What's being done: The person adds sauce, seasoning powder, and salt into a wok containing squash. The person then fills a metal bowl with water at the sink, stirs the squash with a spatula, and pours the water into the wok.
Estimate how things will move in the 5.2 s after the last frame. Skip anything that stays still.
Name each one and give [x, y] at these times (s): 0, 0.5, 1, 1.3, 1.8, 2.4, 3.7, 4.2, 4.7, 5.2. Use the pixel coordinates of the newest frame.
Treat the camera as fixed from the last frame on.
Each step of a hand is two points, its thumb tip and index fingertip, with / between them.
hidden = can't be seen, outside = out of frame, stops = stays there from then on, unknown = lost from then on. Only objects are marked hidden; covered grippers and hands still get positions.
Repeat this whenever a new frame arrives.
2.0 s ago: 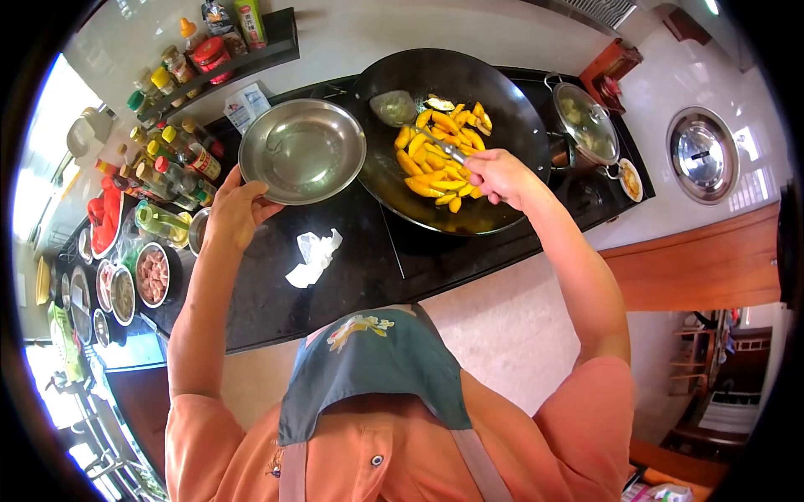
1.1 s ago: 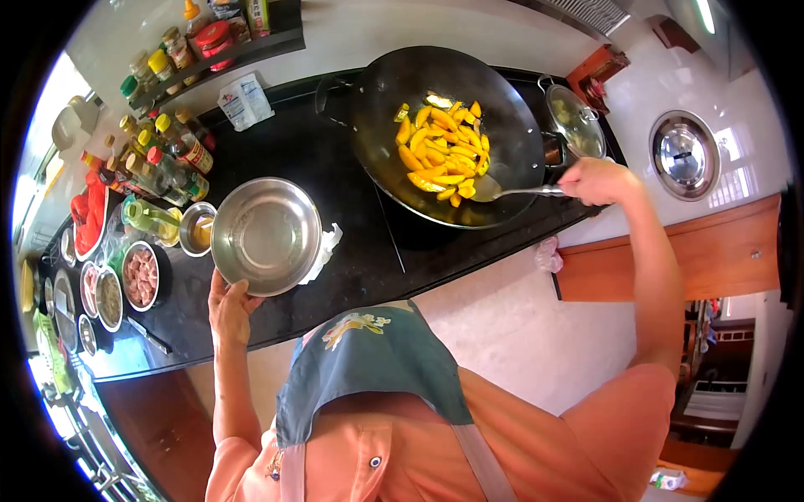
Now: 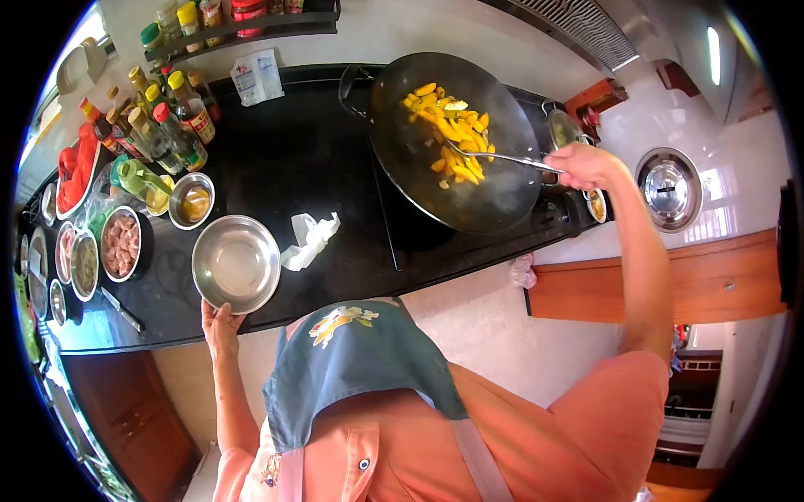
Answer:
metal spatula: [492, 156] [490, 150] [526, 204] [484, 190] [461, 178] [525, 213] [467, 109] [555, 195] [492, 141] [503, 197]
yellow squash pieces: [450, 132] [449, 129] [444, 153] [448, 153] [445, 150] [459, 146] [448, 143] [464, 153] [440, 136] [454, 145]
right hand: [548, 162]/[550, 171] [528, 165]/[539, 166] [593, 197]/[598, 201] [538, 189]/[539, 199] [516, 185]/[519, 199] [585, 208]/[588, 216] [519, 136]/[518, 122] [606, 197]/[609, 197] [531, 165]/[534, 155] [558, 199]/[560, 206]

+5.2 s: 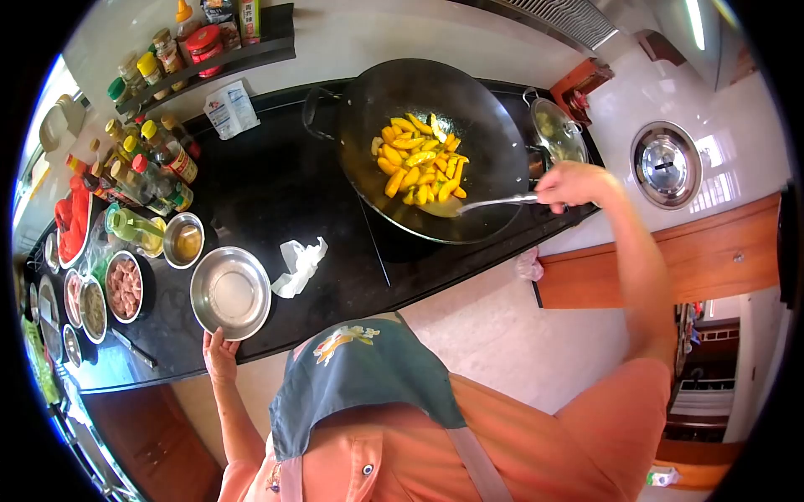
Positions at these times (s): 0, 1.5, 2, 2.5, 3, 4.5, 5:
wide steel bowl: [230, 294] [239, 285] [282, 257] [297, 246] [266, 257] [211, 303] [212, 304]
metal spatula: [484, 203] [473, 168] [517, 218] [449, 148] [531, 172] [444, 206] [444, 206]
yellow squash pieces: [421, 159] [434, 152] [441, 154] [415, 142] [428, 162] [423, 152] [423, 152]
left hand: [218, 330]/[214, 318] [229, 329]/[216, 308] [251, 301]/[244, 274] [264, 291]/[255, 260] [244, 305]/[233, 279] [208, 339]/[200, 327] [174, 359]/[160, 357]
right hand: [542, 199]/[546, 206] [504, 196]/[488, 205] [574, 220]/[578, 221] [488, 177]/[489, 170] [572, 198]/[581, 196] [248, 204]/[259, 178] [238, 114]/[257, 101]

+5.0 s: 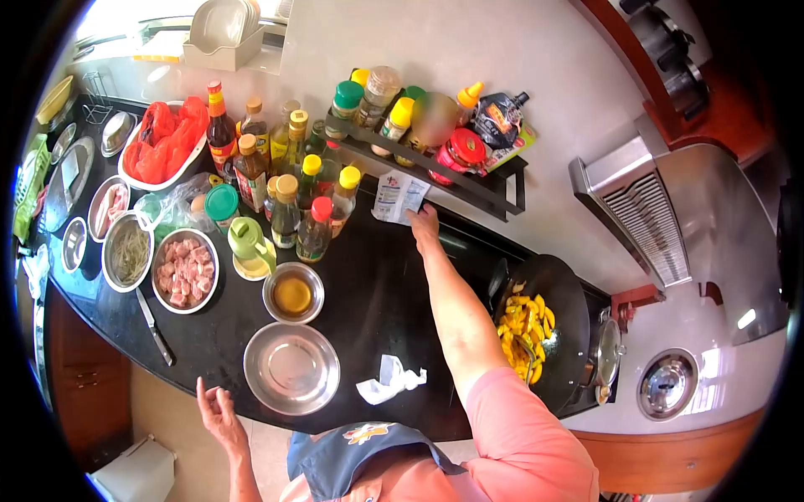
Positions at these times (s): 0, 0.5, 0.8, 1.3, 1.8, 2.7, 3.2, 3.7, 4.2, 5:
white and blue salt packet: [400, 198] [412, 251] [385, 374] [506, 431] [574, 435] [591, 375] [583, 365] [592, 363] [597, 360] [599, 377]
left hand: [220, 393]/[200, 378] [271, 376]/[246, 349] [385, 403]/[350, 331] [489, 427]/[486, 405] [520, 440]/[515, 405] [424, 428]/[420, 413] stops
right hand: [406, 207]/[423, 203] [413, 263]/[416, 253] [386, 383]/[381, 362] [469, 474]/[484, 421] [549, 447]/[565, 427] [582, 381]/[581, 382] [575, 374]/[574, 377] [582, 371]/[582, 371] [588, 368]/[586, 370] [588, 385]/[594, 376]

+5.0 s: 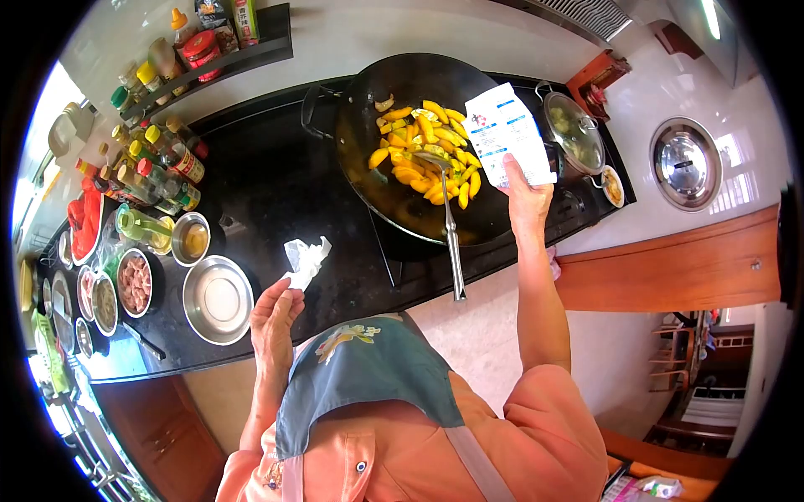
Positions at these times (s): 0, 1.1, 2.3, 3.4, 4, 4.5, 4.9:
metal spatula: [450, 221] [450, 221] [450, 221] [497, 162] [466, 167] [467, 137] [537, 197]
white and blue salt packet: [506, 136] [554, 157] [236, 119] [229, 117] stops
left hand: [285, 293]/[288, 281] [281, 287]/[285, 275] [230, 120]/[206, 121] [189, 246]/[178, 222] [186, 330]/[183, 327] [220, 337]/[214, 326] [224, 335]/[213, 325]
right hand: [508, 158]/[516, 144] [548, 180]/[545, 167] [308, 287]/[307, 284] [544, 205]/[554, 205] [522, 191]/[519, 183] [513, 156]/[514, 148] [590, 192]/[589, 193]

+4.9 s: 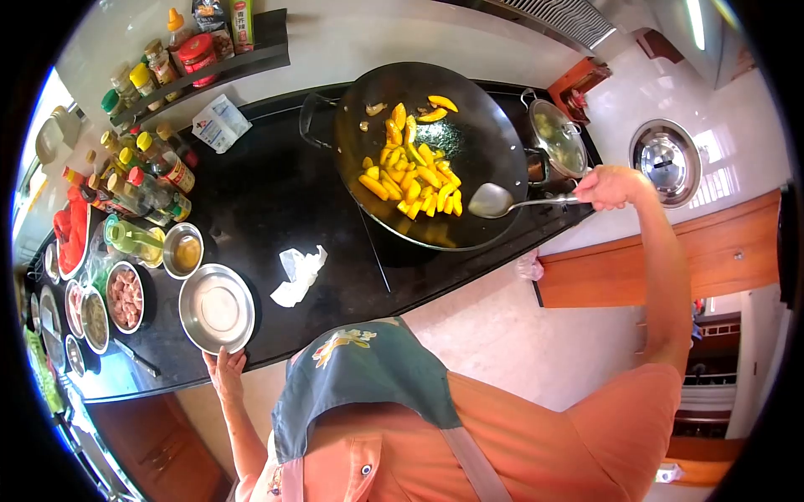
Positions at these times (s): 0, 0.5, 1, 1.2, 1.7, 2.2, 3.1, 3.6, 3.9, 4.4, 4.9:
wide steel bowl: [216, 310] [215, 312] [215, 314] [216, 314] [215, 314] [217, 311] [234, 292] [253, 273] [265, 262] [309, 245] [354, 245]
metal spatula: [528, 202] [486, 146] [454, 156] [469, 164] [433, 103] [518, 178] [517, 197] [440, 158] [504, 199] [460, 187] [498, 176]
yellow squash pieces: [411, 166] [405, 146] [408, 148] [401, 155] [414, 166] [422, 177] [417, 168] [427, 160] [442, 160] [432, 160] [435, 166]
left hand: [222, 348]/[209, 338] [222, 346]/[213, 337] [222, 348]/[213, 337] [223, 348]/[213, 338] [223, 348]/[213, 338] [224, 345]/[212, 334] [229, 336]/[214, 316] [239, 319]/[224, 293] [244, 311]/[229, 281] [270, 292]/[254, 256] [305, 288]/[293, 248]
right hand: [579, 197]/[577, 197] [535, 167]/[531, 162] [498, 174]/[497, 163] [529, 177]/[522, 164] [479, 129]/[477, 118] [565, 190]/[565, 185] [580, 195]/[574, 186] [490, 172]/[486, 183] [575, 198]/[578, 209] [502, 212]/[502, 199] [541, 238]/[532, 215]

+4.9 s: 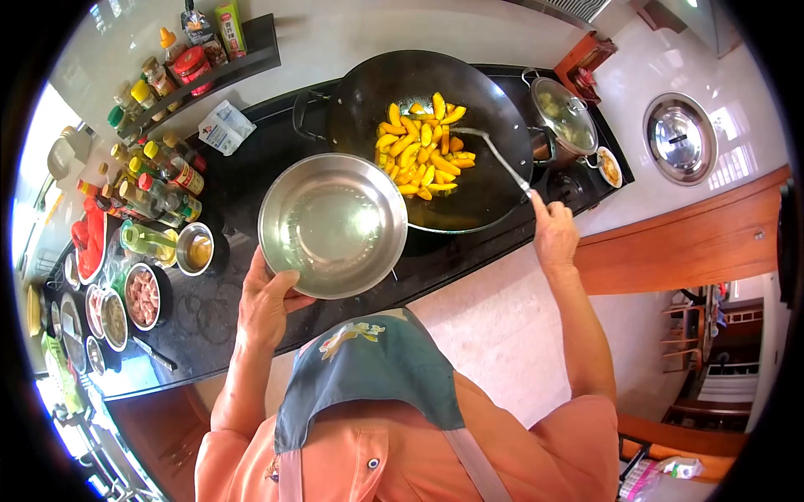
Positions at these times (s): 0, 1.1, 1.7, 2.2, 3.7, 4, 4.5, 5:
wide steel bowl: [333, 226] [461, 191] [403, 139] [457, 78] [535, 154] [511, 163] [421, 150] [469, 94]
metal spatula: [498, 156] [506, 202] stops
left hand: [293, 272]/[284, 236] [344, 296]/[341, 277] [291, 316]/[292, 305] [286, 325]/[288, 314] [414, 332]/[402, 323] [418, 353]/[406, 344] [409, 390]/[399, 381] [339, 428]/[334, 414]
right hand: [546, 217]/[535, 193] [511, 210]/[502, 195] [445, 153]/[441, 145] [476, 95]/[472, 95] [576, 162]/[564, 148] [555, 160]/[540, 148] [464, 139]/[455, 130] [501, 120]/[497, 121]

